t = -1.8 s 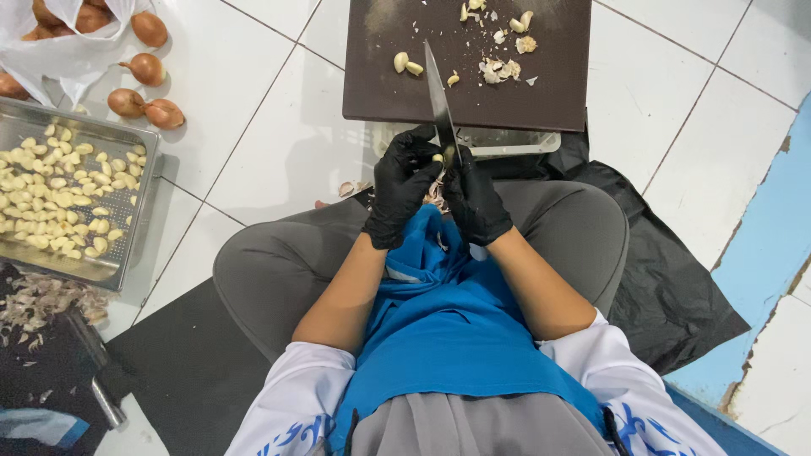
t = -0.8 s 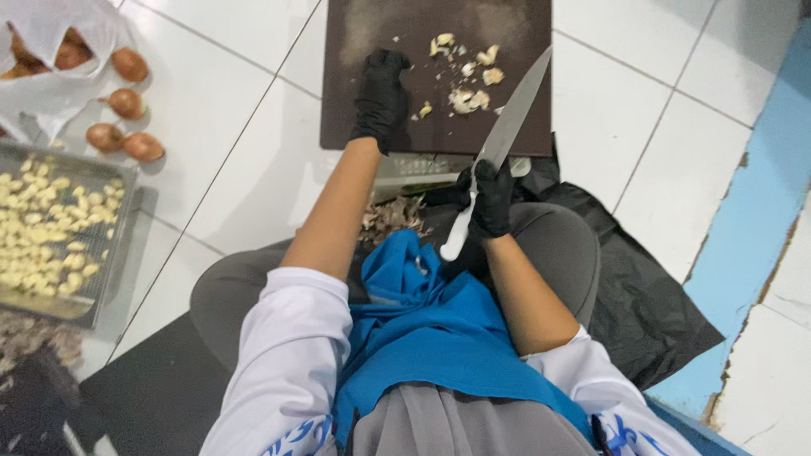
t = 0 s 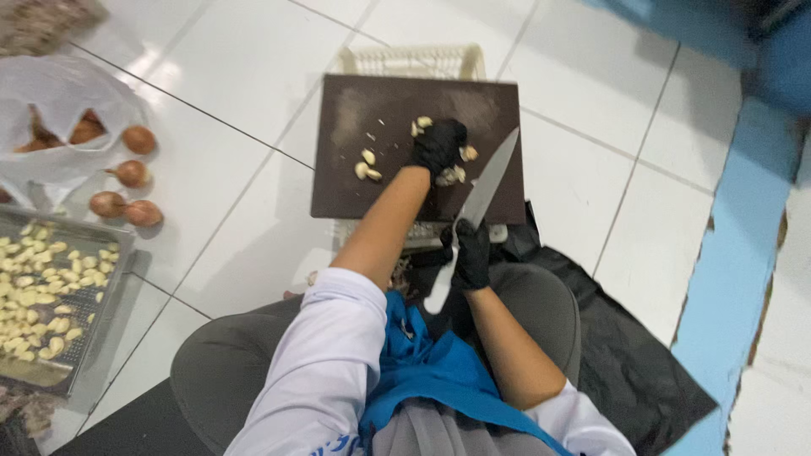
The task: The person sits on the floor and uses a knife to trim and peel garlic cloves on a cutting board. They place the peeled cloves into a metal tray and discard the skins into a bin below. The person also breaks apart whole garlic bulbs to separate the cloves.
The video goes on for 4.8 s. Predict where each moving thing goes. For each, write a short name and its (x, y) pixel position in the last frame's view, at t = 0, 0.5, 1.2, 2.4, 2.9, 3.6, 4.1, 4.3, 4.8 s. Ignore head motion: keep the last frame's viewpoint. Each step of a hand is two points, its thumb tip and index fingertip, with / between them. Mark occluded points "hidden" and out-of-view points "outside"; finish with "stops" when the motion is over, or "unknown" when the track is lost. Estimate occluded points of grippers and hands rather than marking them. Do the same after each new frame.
large white-handled knife: (471, 218) (445, 225) (399, 238) (404, 233) (423, 228) (422, 231) (424, 241) (427, 243) (405, 245)
left hand: (462, 140)/(463, 137) (405, 227)/(413, 212) (394, 254)/(391, 239) (397, 270)/(398, 254) (389, 254)/(382, 240) (404, 258)/(400, 242) (399, 253)/(401, 241) (387, 250)/(393, 235) (391, 252)/(390, 238)
right hand: (461, 225)/(459, 221) (435, 245)/(435, 214) (406, 272)/(399, 239) (404, 262)/(406, 247) (418, 246)/(416, 251) (416, 245)/(411, 250) (427, 248)/(414, 260) (430, 251)/(418, 258) (410, 275)/(407, 243)

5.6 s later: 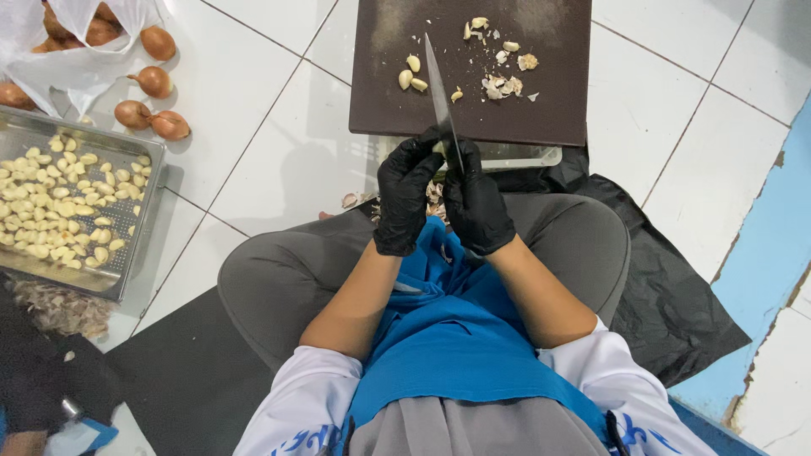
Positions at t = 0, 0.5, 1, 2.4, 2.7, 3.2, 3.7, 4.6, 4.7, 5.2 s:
large white-handled knife: (451, 142) (446, 130) (450, 159) (605, 132) (557, 142) (545, 148) (487, 101) (471, 148) (475, 149) (482, 150)
brown cutting board: (471, 57) (471, 57) (471, 57) (467, 67) (467, 74) stops
garlic clove: (438, 148) (434, 138) (411, 144) (424, 119) stops
garlic clove: hidden hidden hidden hidden hidden hidden (463, 101) (455, 138) (454, 144) (448, 174)
left hand: (437, 156)/(437, 130) (436, 144)/(437, 122) (410, 145)/(416, 135) (371, 121)/(351, 106) (441, 70)/(457, 39) (458, 67)/(464, 56) (461, 76)/(465, 74) (451, 179)/(448, 162) (456, 188)/(455, 173) (443, 176)/(450, 158)
right hand: (452, 174)/(463, 135) (448, 164)/(458, 129) (448, 185)/(452, 179) (584, 123)/(589, 120) (551, 154)/(532, 140) (537, 157)/(515, 146) (465, 116)/(465, 102) (465, 179)/(473, 147) (467, 183)/(469, 157) (475, 180)/(467, 176)

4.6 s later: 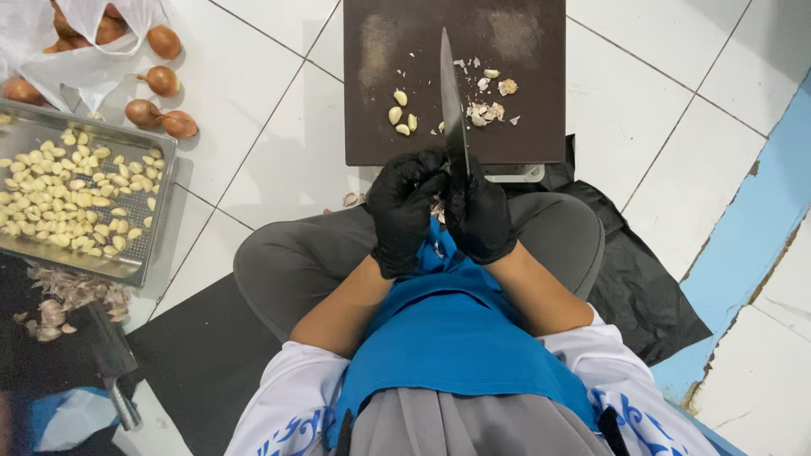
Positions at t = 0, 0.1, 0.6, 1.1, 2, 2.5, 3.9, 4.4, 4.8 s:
large white-handled knife: (457, 149) (461, 150) (469, 151) (447, 163) (449, 158) (437, 170) (445, 156) (447, 150) (438, 153)
garlic clove: (443, 135) (442, 141) (435, 174) (435, 177) (429, 176) (425, 176) (428, 166) stops
left hand: (438, 179)/(434, 164) (443, 189)/(441, 174) (430, 177)/(437, 158) (427, 182)/(430, 164) (434, 183)/(437, 166) (423, 186)/(422, 161) (423, 169)/(428, 154) (420, 169)/(420, 153) (425, 171)/(426, 152)
right hand: (451, 181)/(460, 148) (454, 183)/(456, 157) (461, 181)/(454, 176) (444, 205)/(451, 170) (442, 195)/(446, 178) (443, 204)/(445, 174) (442, 183)/(432, 164) (443, 178)/(435, 158) (440, 183)/(439, 153)

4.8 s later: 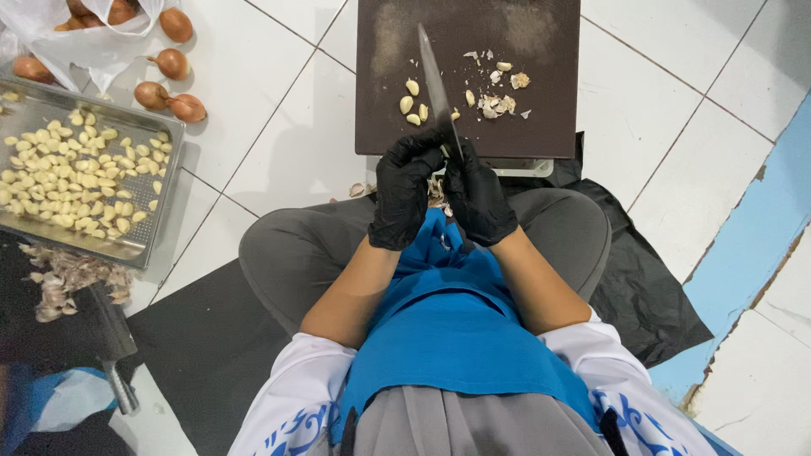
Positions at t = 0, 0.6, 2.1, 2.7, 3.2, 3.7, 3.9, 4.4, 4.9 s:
large white-handled knife: (450, 139) (452, 136) (458, 152) (495, 132) (494, 132) (474, 147) (477, 143) (465, 143) (450, 148)
garlic clove: hidden hidden hidden (469, 147) (456, 145) (458, 152) (459, 153) (451, 150) (441, 152)
left hand: (436, 157)/(438, 138) (437, 154)/(435, 136) (417, 103)/(424, 88) (467, 151)/(477, 125) (458, 148)/(461, 129) (456, 158)/(457, 137) (453, 159)/(455, 138) (447, 154)/(450, 133) (437, 161)/(438, 141)
right hand: (451, 170)/(451, 139) (451, 170)/(454, 138) (457, 169)/(460, 154) (473, 165)/(477, 142) (483, 165)/(480, 146) (470, 176)/(475, 145) (472, 175)/(474, 143) (468, 177)/(473, 143) (455, 186)/(464, 146)

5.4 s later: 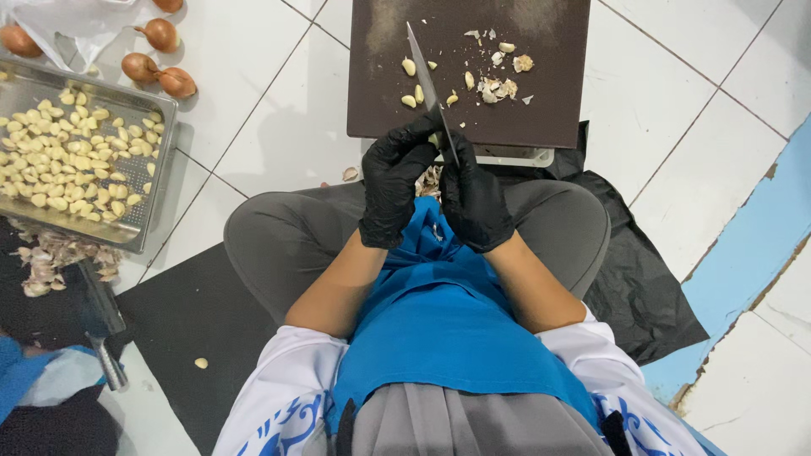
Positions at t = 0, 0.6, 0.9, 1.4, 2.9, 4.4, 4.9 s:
large white-handled knife: (445, 133) (459, 129) (461, 157) (468, 158) (473, 159) (488, 126) (480, 127)
garlic clove: (433, 139) (429, 141) (426, 121) (422, 88) stops
garlic clove: hidden hidden hidden hidden hidden (468, 120) (462, 158)
left hand: (429, 149)/(429, 122) (422, 143)/(422, 120) (423, 73)/(423, 69) (256, 165)/(198, 139) (381, 154)/(380, 147) (461, 121)/(472, 111) (451, 163)/(454, 145)
right hand: (447, 171)/(455, 131) (458, 166)/(467, 131) (458, 174)/(454, 179) (463, 173)/(459, 165) (463, 173)/(462, 174) (483, 166)/(490, 135) (467, 172)/(478, 133)

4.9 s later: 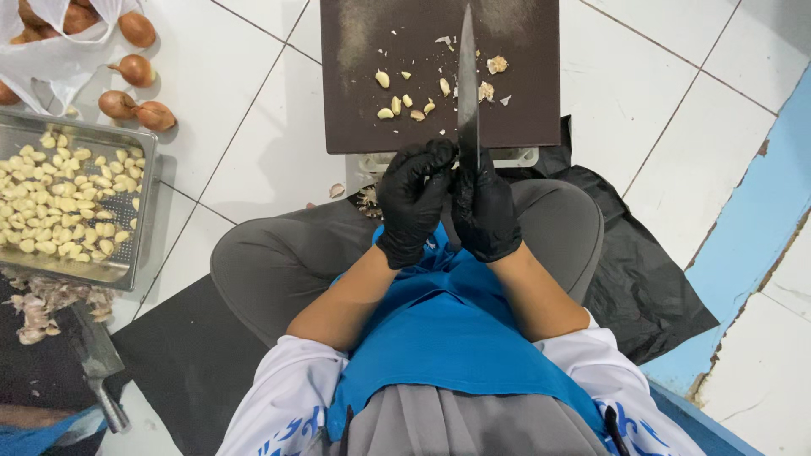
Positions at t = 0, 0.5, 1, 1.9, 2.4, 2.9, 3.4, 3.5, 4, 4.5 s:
large white-handled knife: (469, 133) (465, 129) (454, 142) (461, 141) (451, 134) (458, 130) (435, 143) (432, 146) (437, 138) (436, 140)
garlic clove: (454, 165) (447, 165) (441, 165) (445, 166) (444, 157) (425, 160) (427, 159) (427, 160) (429, 158) (425, 151)
left hand: (443, 171)/(445, 152) (443, 167)/(444, 148) (437, 175)/(443, 159) (439, 176)/(438, 159) (433, 164)/(437, 155) (419, 163)/(426, 145) (420, 165)/(423, 147) (419, 166)/(422, 147) (421, 163)/(427, 143) (421, 159)/(421, 139)
right hand: (460, 178)/(468, 139) (455, 169)/(458, 152) (451, 178)/(452, 156) (451, 179)/(448, 163) (446, 175)/(456, 153) (454, 166)/(447, 168) (442, 186)/(444, 156) (439, 193)/(451, 150) (442, 183)/(449, 139) (441, 183)/(446, 150)

